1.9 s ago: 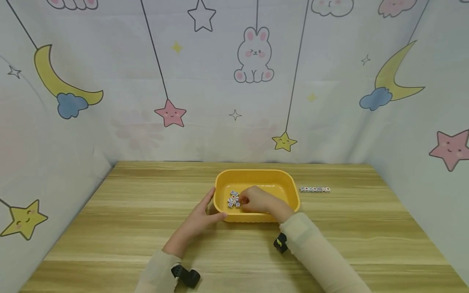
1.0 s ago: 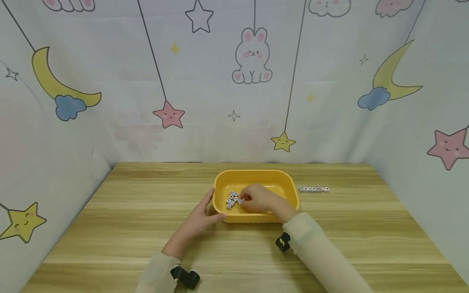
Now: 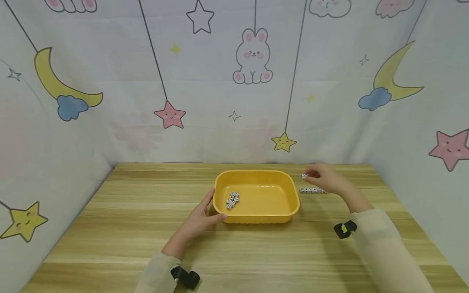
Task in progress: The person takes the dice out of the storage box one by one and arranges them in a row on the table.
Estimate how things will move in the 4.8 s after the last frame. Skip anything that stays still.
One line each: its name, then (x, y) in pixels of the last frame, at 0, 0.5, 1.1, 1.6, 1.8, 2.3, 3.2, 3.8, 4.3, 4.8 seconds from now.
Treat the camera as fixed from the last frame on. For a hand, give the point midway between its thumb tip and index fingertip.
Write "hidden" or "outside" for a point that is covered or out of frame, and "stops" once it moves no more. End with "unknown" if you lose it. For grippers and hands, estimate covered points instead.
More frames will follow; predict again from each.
small white die: (304, 176) (334, 181) (335, 185) (333, 189) stops
right hand: (297, 178) (325, 181) (328, 186) (328, 190) (326, 191) (325, 191) (301, 170) (264, 179) (241, 187) (235, 193)

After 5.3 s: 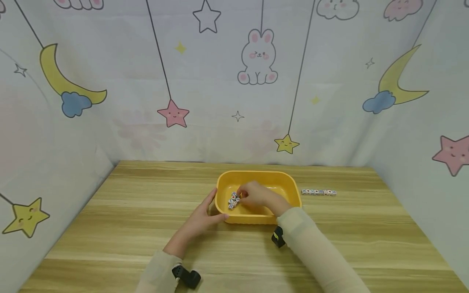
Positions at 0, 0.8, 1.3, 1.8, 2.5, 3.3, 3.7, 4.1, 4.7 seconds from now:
small white die: (238, 199) (238, 200) (245, 193) (275, 178) (319, 177) (340, 186) (340, 189) (338, 192) (338, 193)
right hand: (235, 198) (234, 200) (241, 193) (269, 178) (311, 177) (333, 186) (334, 189) (333, 193) (332, 193)

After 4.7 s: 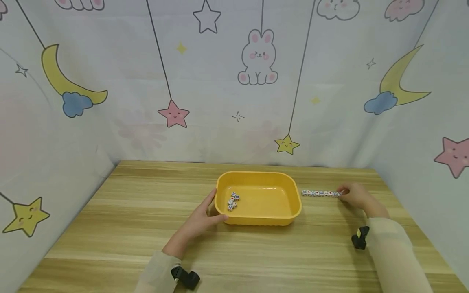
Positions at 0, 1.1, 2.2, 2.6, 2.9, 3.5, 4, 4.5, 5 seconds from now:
small white die: hidden (235, 205) (235, 205) (235, 205) (235, 205) (235, 204) (235, 205) (248, 195) (269, 184)
right hand: (333, 194) (308, 171) (243, 190) (235, 196) (233, 200) (232, 204) (231, 205) (244, 195) (263, 186)

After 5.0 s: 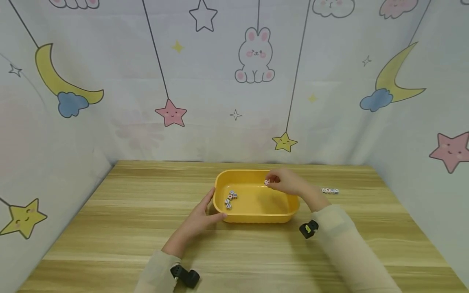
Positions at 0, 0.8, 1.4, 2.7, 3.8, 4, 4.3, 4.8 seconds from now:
small white die: (267, 182) (317, 179) (336, 186) (340, 191) hidden hidden (341, 191) (341, 191)
right hand: (262, 184) (310, 180) (329, 186) (334, 192) (305, 173) (292, 173) (268, 179) (241, 190)

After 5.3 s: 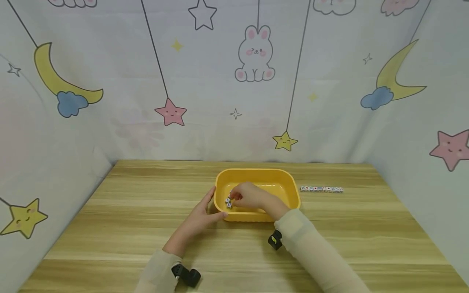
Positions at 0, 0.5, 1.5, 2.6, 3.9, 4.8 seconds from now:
small white die: (229, 205) (229, 205) (232, 202) (296, 176) (349, 188) (344, 189)
right hand: (228, 201) (227, 204) (229, 203) (290, 176) (343, 187) (339, 189)

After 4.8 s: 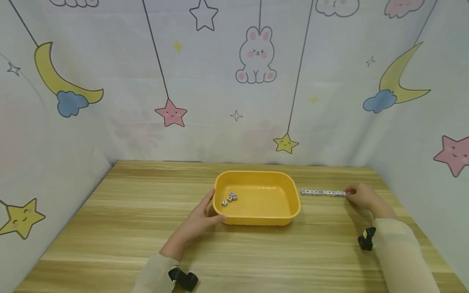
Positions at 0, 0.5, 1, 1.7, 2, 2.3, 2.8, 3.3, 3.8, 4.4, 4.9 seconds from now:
right hand: (341, 193) (341, 189) (319, 171) (271, 174) (252, 180) (240, 185) (233, 191) (231, 194) (231, 195) (231, 198) (237, 192)

